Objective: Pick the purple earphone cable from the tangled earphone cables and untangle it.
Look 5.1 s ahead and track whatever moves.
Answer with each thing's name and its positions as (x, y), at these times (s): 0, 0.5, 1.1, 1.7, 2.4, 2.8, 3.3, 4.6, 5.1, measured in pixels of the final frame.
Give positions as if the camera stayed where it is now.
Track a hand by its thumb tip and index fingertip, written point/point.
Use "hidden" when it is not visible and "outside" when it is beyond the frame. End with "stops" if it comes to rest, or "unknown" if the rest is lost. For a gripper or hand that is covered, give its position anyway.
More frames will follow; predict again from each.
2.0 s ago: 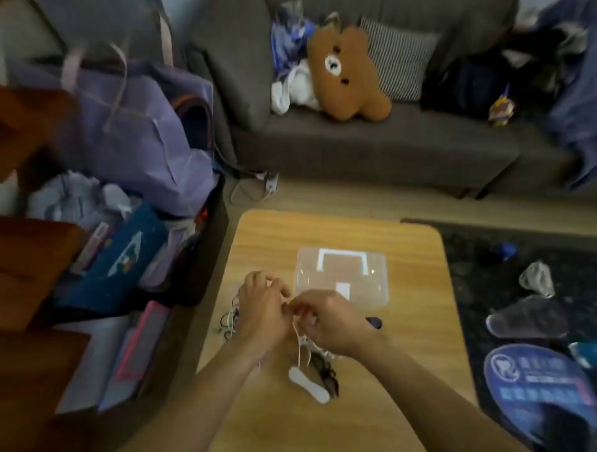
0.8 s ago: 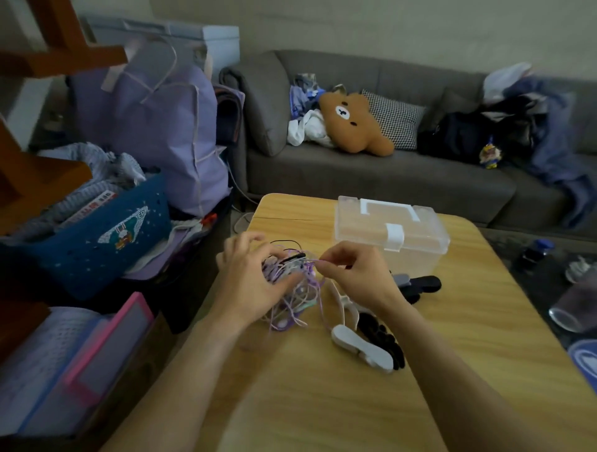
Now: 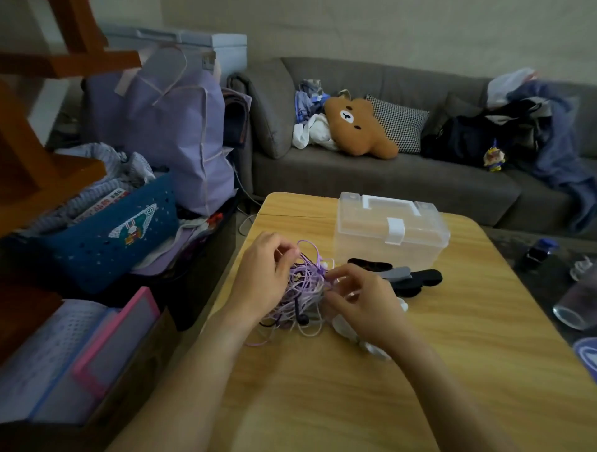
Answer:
tangled bundle of earphone cables: (300, 294) (317, 288) (300, 278) (280, 278) (290, 283) (301, 298) (321, 305) (329, 301) (319, 291)
purple earphone cable: (313, 275) (336, 277) (344, 251) (356, 269) (341, 253) (318, 285) (333, 284) (343, 282) (332, 265)
left hand: (296, 247)/(295, 250) (325, 298)/(330, 277) (300, 262)/(301, 253) (348, 275)/(346, 287) (282, 230)/(279, 235) (308, 253)/(311, 257) (338, 255)/(342, 248) (352, 263)/(350, 252) (312, 237)/(309, 249)
right hand: (323, 292)/(324, 279) (350, 271)/(354, 256) (412, 246)/(399, 254) (402, 248)/(407, 275) (421, 266)/(411, 285) (406, 250)/(407, 243) (339, 265)/(335, 253) (366, 245)/(359, 252) (373, 242)/(361, 250)

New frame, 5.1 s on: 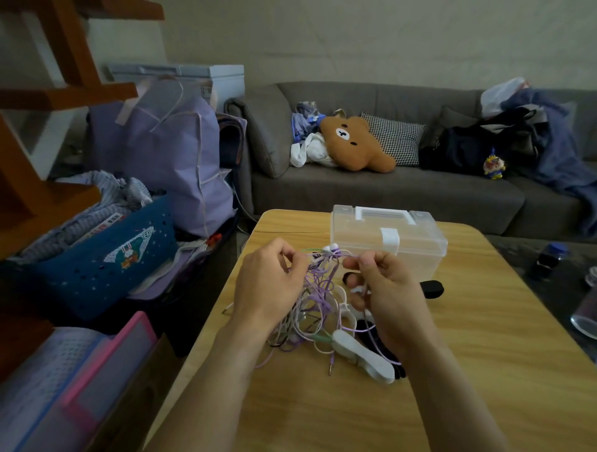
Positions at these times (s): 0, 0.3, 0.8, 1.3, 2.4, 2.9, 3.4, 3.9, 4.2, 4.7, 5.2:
tangled bundle of earphone cables: (310, 308) (309, 319) (302, 313) (299, 317) (317, 327) (315, 329) (320, 327) (320, 330) (320, 335) (310, 309) (317, 327)
purple earphone cable: (323, 280) (323, 289) (316, 273) (314, 289) (340, 303) (335, 302) (333, 299) (334, 307) (334, 309) (336, 271) (339, 299)
left hand: (301, 251)/(299, 263) (312, 271)/(317, 266) (307, 241)/(302, 247) (311, 248)/(304, 253) (336, 284)/(337, 289) (333, 265)/(332, 250) (329, 266)/(336, 266) (325, 266)/(334, 258) (338, 273)/(346, 264) (308, 251)/(313, 252) (342, 272)/(351, 251)
right hand: (364, 253)/(353, 263) (354, 255)/(338, 264) (355, 255)/(343, 260) (331, 267)/(329, 276) (356, 255)/(348, 271) (345, 271)/(342, 278) (337, 269)/(340, 271) (336, 270)/(341, 279) (341, 268)/(341, 279) (379, 249)/(363, 254) (362, 254)/(351, 259)

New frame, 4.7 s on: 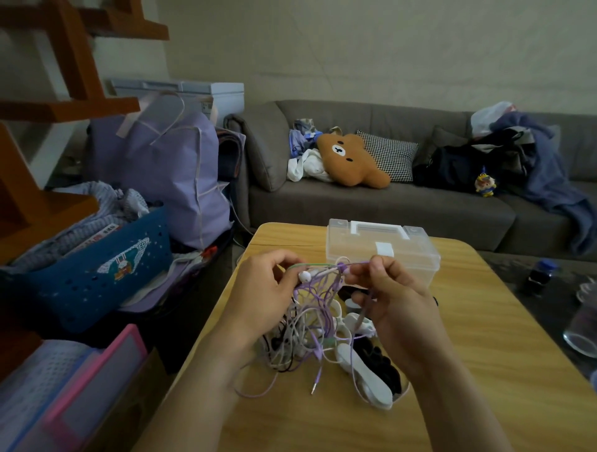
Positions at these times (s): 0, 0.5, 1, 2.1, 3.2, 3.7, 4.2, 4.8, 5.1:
tangled bundle of earphone cables: (305, 322) (312, 340) (317, 335) (299, 327) (315, 339) (327, 352) (341, 320) (343, 337) (348, 328)
purple earphone cable: (331, 284) (335, 312) (344, 287) (322, 302) (342, 287) (358, 280) (373, 272) (362, 282) (367, 281)
left hand: (304, 264)/(309, 264) (337, 285)/(347, 264) (333, 288)/(342, 279) (291, 260)/(308, 268) (254, 249)/(246, 251) (350, 293)/(350, 288) (318, 269)/(323, 275) (350, 289)/(355, 273) (344, 275)/(346, 271)
right hand: (373, 262)/(358, 267) (357, 267)/(346, 272) (406, 239)/(389, 247) (343, 279)/(347, 287) (369, 260)/(363, 265) (374, 258)/(373, 265) (445, 247)/(426, 254) (420, 251)/(405, 254) (419, 268)/(405, 274)

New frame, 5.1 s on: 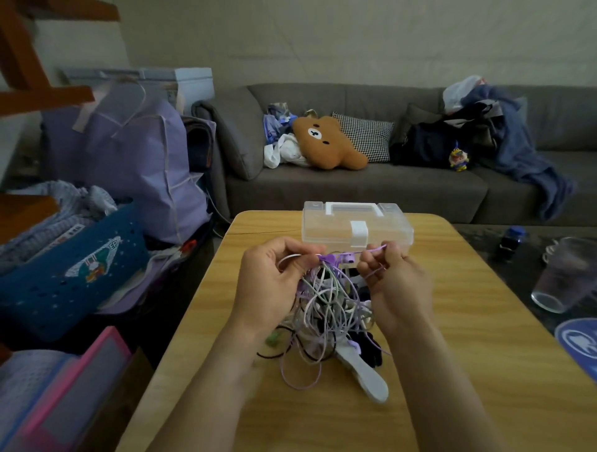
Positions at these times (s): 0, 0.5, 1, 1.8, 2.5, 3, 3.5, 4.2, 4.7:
tangled bundle of earphone cables: (324, 308) (327, 323) (322, 323) (309, 331) (312, 325) (317, 326) (316, 328) (302, 307) (294, 312)
purple earphone cable: (340, 259) (339, 278) (323, 268) (304, 276) (304, 272) (317, 275) (325, 274) (316, 267) (298, 280)
left hand: (316, 255)/(318, 251) (325, 294)/(326, 284) (314, 268)/(313, 268) (299, 261)/(302, 255) (298, 254)/(299, 246) (305, 264)/(316, 262) (321, 262)/(330, 262) (263, 236)/(283, 247) (256, 232)/(277, 236)
right hand: (391, 242)/(377, 249) (391, 218)/(368, 228) (337, 257)/(333, 238) (312, 281)/(306, 280) (312, 276)/(313, 271) (331, 266)/(324, 269) (334, 274)/(329, 287) (360, 264)/(359, 272) (333, 272)/(357, 311)

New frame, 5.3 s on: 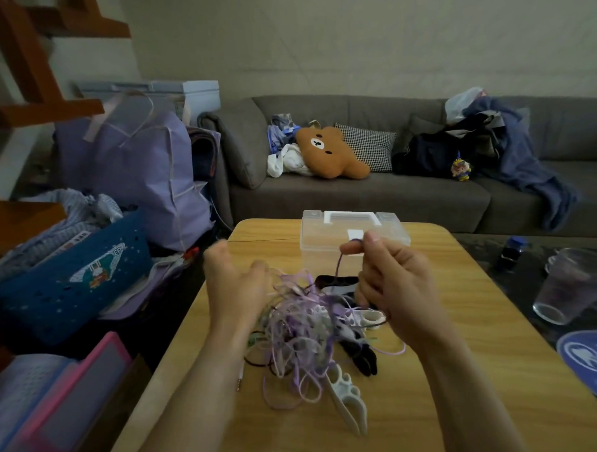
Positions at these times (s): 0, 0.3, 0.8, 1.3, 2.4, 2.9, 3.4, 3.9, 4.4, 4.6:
tangled bundle of earphone cables: (298, 326) (302, 349) (278, 331) (278, 331) (297, 350) (300, 344) (296, 345) (298, 347) stops
purple earphone cable: (334, 280) (340, 266) (328, 237) (323, 272) (358, 268) (346, 284) (341, 286) (340, 291) (337, 299) (344, 299)
left hand: (257, 262)/(230, 241) (353, 294)/(360, 291) (246, 219)/(244, 230) (194, 246)/(200, 255) (343, 289)/(341, 305) (323, 289)/(334, 272) (316, 283)/(325, 279) (326, 287)/(333, 284) (317, 284)/(329, 283) (320, 290)/(338, 283)
right hand: (367, 234)/(339, 252) (355, 231)/(337, 240) (414, 223)/(420, 231) (431, 255)/(427, 266) (390, 249)/(375, 254) (382, 249)/(369, 260) (373, 265)/(376, 261) (344, 296)/(363, 286) (348, 292)/(373, 288) (356, 281)/(386, 284)

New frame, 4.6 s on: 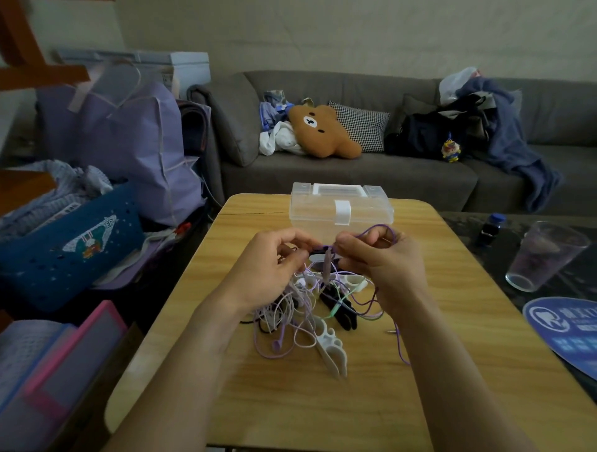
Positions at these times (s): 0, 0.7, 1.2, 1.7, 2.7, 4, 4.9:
tangled bundle of earphone cables: (287, 306) (290, 305) (291, 305) (283, 303) (289, 302) (299, 285) (290, 299)
purple earphone cable: (327, 258) (325, 259) (327, 252) (353, 252) (369, 274) (331, 222) (311, 262)
left hand: (305, 251)/(323, 244) (304, 258)/(308, 264) (320, 256)/(310, 253) (311, 237)/(290, 246) (294, 225)/(301, 234) (293, 242)/(279, 197) (314, 273)/(298, 265)
right hand: (339, 242)/(366, 243) (328, 236)/(347, 246) (340, 230)/(357, 240) (394, 222)/(412, 234) (411, 248)/(434, 253) (407, 192)/(384, 202) (313, 263)/(317, 272)

